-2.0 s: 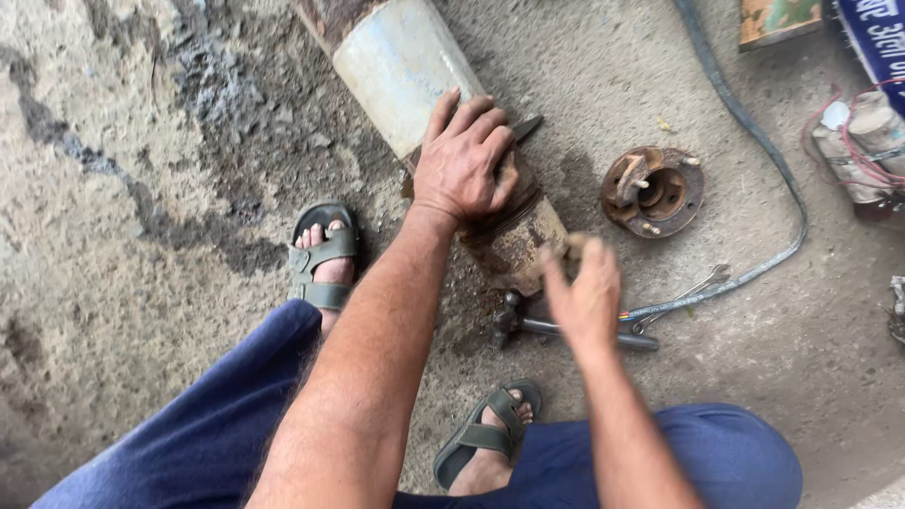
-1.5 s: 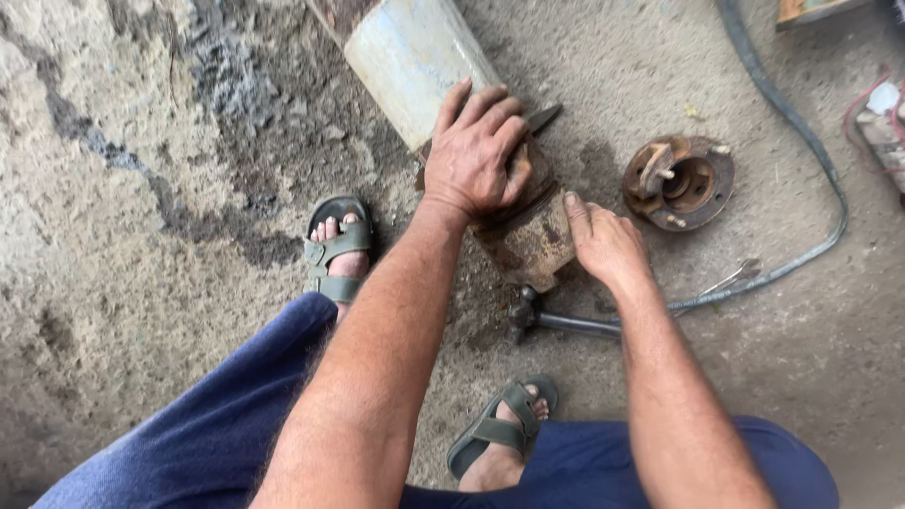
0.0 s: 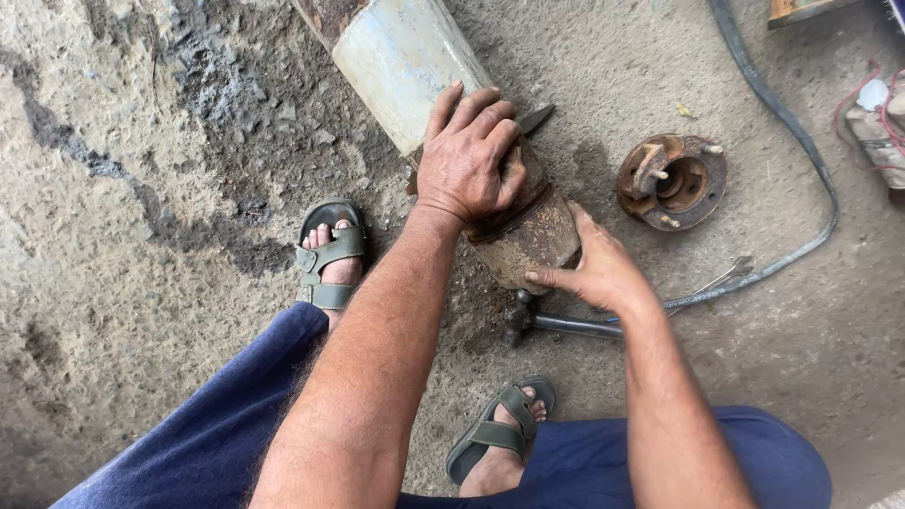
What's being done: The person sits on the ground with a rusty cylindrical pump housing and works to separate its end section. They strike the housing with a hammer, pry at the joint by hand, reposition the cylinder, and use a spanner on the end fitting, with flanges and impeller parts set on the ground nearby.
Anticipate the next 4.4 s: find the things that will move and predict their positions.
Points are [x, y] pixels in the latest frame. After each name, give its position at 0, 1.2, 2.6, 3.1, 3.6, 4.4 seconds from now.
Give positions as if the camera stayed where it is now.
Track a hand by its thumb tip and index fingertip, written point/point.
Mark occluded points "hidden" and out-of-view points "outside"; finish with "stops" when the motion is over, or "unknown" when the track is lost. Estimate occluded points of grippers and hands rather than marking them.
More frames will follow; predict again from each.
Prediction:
rusty cup-shaped end cap: [529, 243] [529, 243] [538, 236] [531, 245] [531, 243] [495, 261]
left hand: [513, 153]/[512, 129] [508, 161]/[507, 133] [542, 141]/[532, 108] [512, 164]/[510, 131] [512, 161]/[510, 129] [516, 149]/[513, 126]
right hand: [527, 279]/[581, 199] [502, 301]/[560, 249] [522, 282]/[575, 195] [549, 259]/[579, 203] [535, 286]/[566, 203] [498, 295]/[559, 228]

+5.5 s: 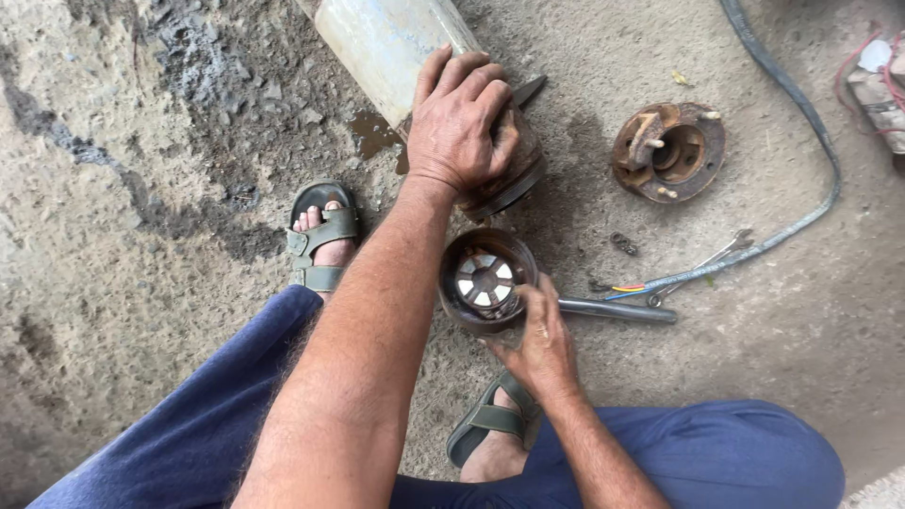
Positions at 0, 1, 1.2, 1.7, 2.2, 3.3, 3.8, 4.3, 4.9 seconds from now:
rusty cylindrical pump housing: [393, 42] [414, 36] [427, 16] [420, 19] [422, 15] [408, 22] [419, 27] [447, 43] [441, 54]
rusty cup-shaped end cap: [486, 280] [475, 311] [490, 316] [750, 239] [761, 216] stops
left hand: [505, 118]/[501, 95] [502, 115]/[501, 94] [503, 114]/[502, 96] [501, 115]/[502, 96] [505, 116]/[505, 95] [503, 118]/[503, 95] [498, 110]/[501, 99] [482, 186]/[507, 116] [482, 179]/[494, 123]
right hand: [486, 340]/[523, 282] [510, 315]/[520, 284] [539, 322]/[536, 295] [778, 267]/[778, 255] [747, 247]/[782, 213] [545, 345]/[552, 284] [547, 360]/[556, 292] [514, 398]/[489, 354] [521, 316]/[511, 287]

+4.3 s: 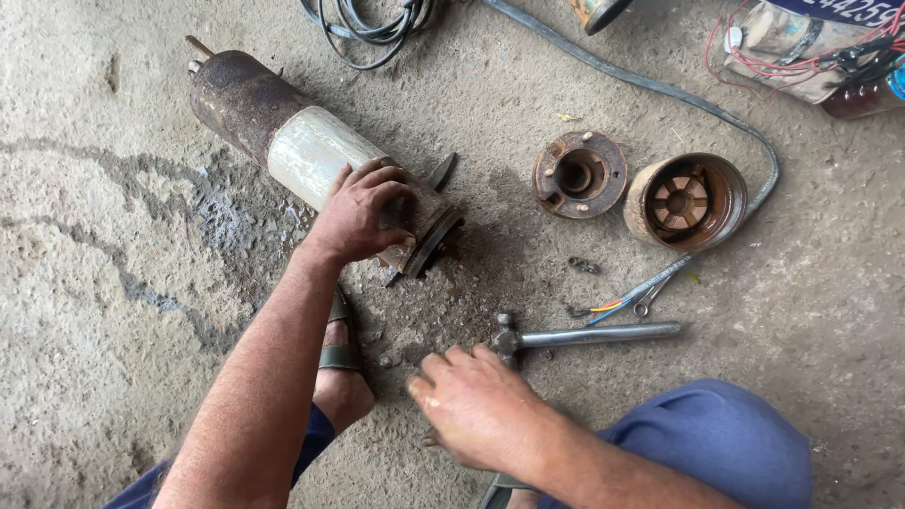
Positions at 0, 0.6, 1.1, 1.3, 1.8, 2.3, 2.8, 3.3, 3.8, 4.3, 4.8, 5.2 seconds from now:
rusty cylindrical pump housing: [320, 158] [326, 157] [325, 154] [324, 157] [317, 161] [330, 198] stops
left hand: [410, 246]/[413, 191] [413, 242]/[408, 198] [394, 248]/[414, 202] [402, 237]/[437, 191] [397, 249]/[438, 197] [406, 205]/[426, 181] unknown
right hand: [451, 417]/[425, 381] [401, 330]/[394, 310] [446, 237]/[454, 204] [559, 221]/[574, 180] [877, 471]/outside [658, 406]/[683, 375] [747, 302]/[770, 312] [895, 294]/[904, 352] unknown

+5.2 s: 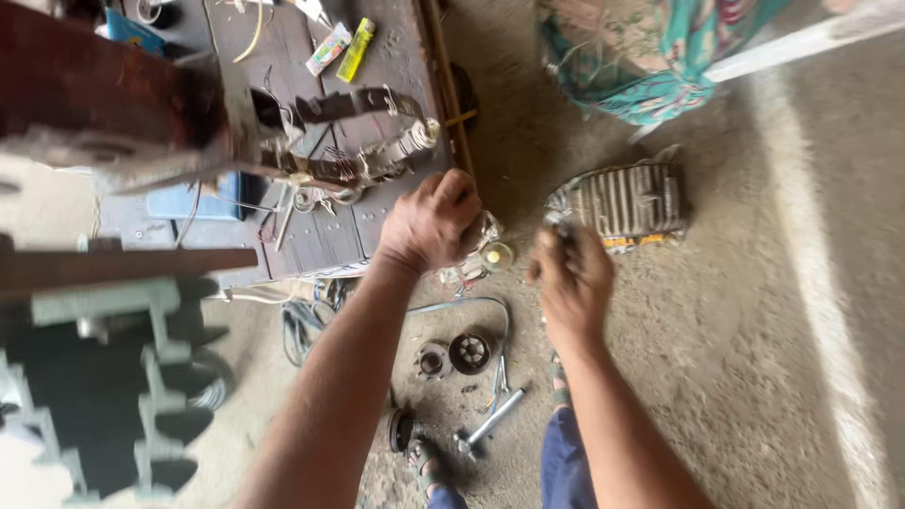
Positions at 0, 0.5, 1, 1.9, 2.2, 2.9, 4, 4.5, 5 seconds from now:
steel ring spanner: [564, 238] [484, 456] [479, 386] hidden hidden hidden hidden hidden hidden
T-handle socket wrench: outside outside outside outside outside [250, 8] outside [113, 387] outside
yellowish test lead with clip: [257, 35] [257, 35] [257, 35] [257, 35] [257, 35] [257, 35] outside [207, 111] [274, 225]
left hand: [480, 211]/[468, 207] outside outside [203, 16]/outside [216, 13]/outside [254, 6]/outside outside outside outside
right hand: [543, 239]/[541, 243] [472, 459]/[484, 439] [458, 352]/[474, 341] [478, 167]/[511, 148] [486, 176]/[514, 165] [531, 197]/[537, 194] [484, 161]/[520, 143] [466, 153]/[495, 141] unknown

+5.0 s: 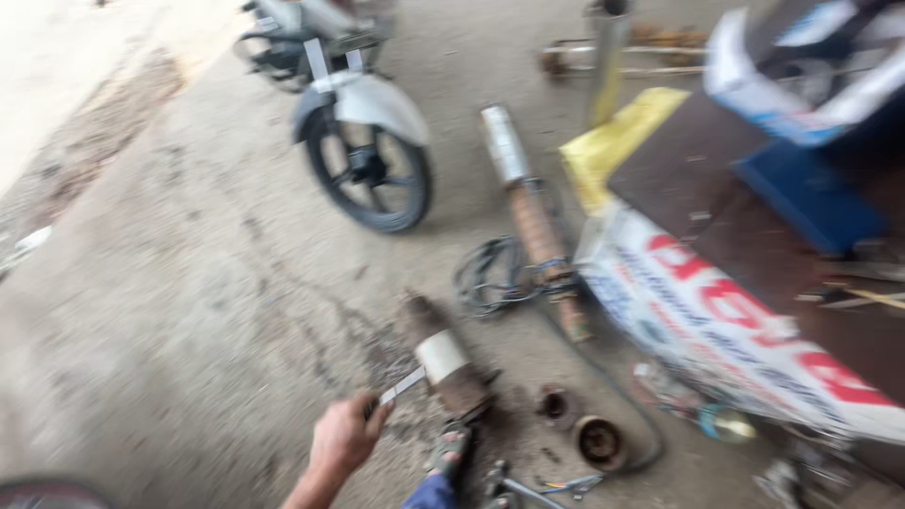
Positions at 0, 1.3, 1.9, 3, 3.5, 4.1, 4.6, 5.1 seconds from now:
rusty cylindrical pump housing: [441, 356] [428, 359] [436, 361] [427, 362] stops
steel ring spanner: hidden [489, 407] [480, 418] [447, 442] hidden hidden [438, 448] [422, 444]
T-handle socket wrench: [396, 390] [341, 344] [369, 318] [378, 330] [372, 332] [372, 336] [374, 333] [370, 350]
left hand: [390, 404]/[380, 404] [314, 343]/[323, 348] [347, 324]/[357, 325] [365, 336]/[362, 337] [378, 335]/[377, 329] stops

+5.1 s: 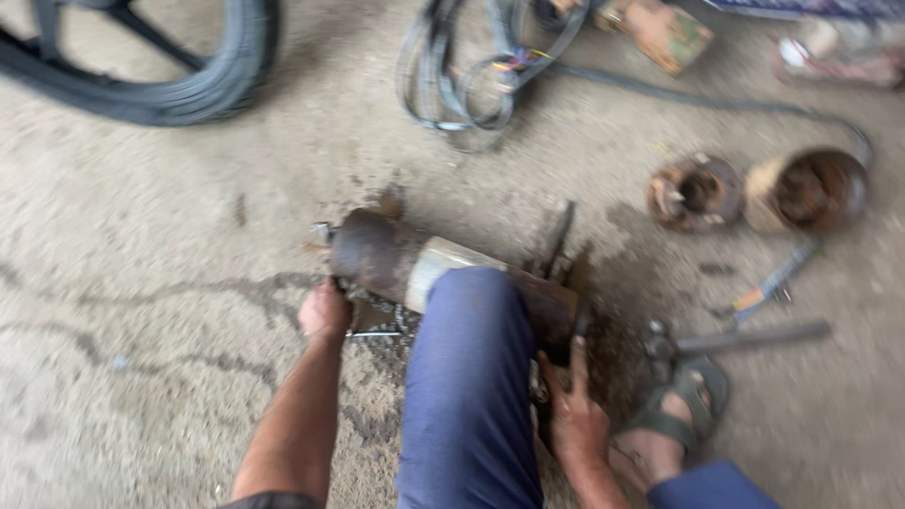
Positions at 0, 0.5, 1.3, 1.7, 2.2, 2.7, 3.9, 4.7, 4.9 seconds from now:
steel ring spanner: [539, 387] [544, 400] [616, 419] [597, 410] [586, 416] [580, 427] [592, 424] [581, 423] [571, 426]
left hand: [339, 290]/[339, 284] [341, 287]/[330, 268] [348, 292]/[336, 269] stops
right hand: [577, 404]/[540, 353] [563, 394]/[552, 359] [620, 432]/[603, 419] [591, 443]/[584, 422] [581, 462]/[576, 438] [576, 424]/[571, 414] [580, 411]/[586, 410] [572, 419]/[573, 413] [571, 412]/[573, 413]

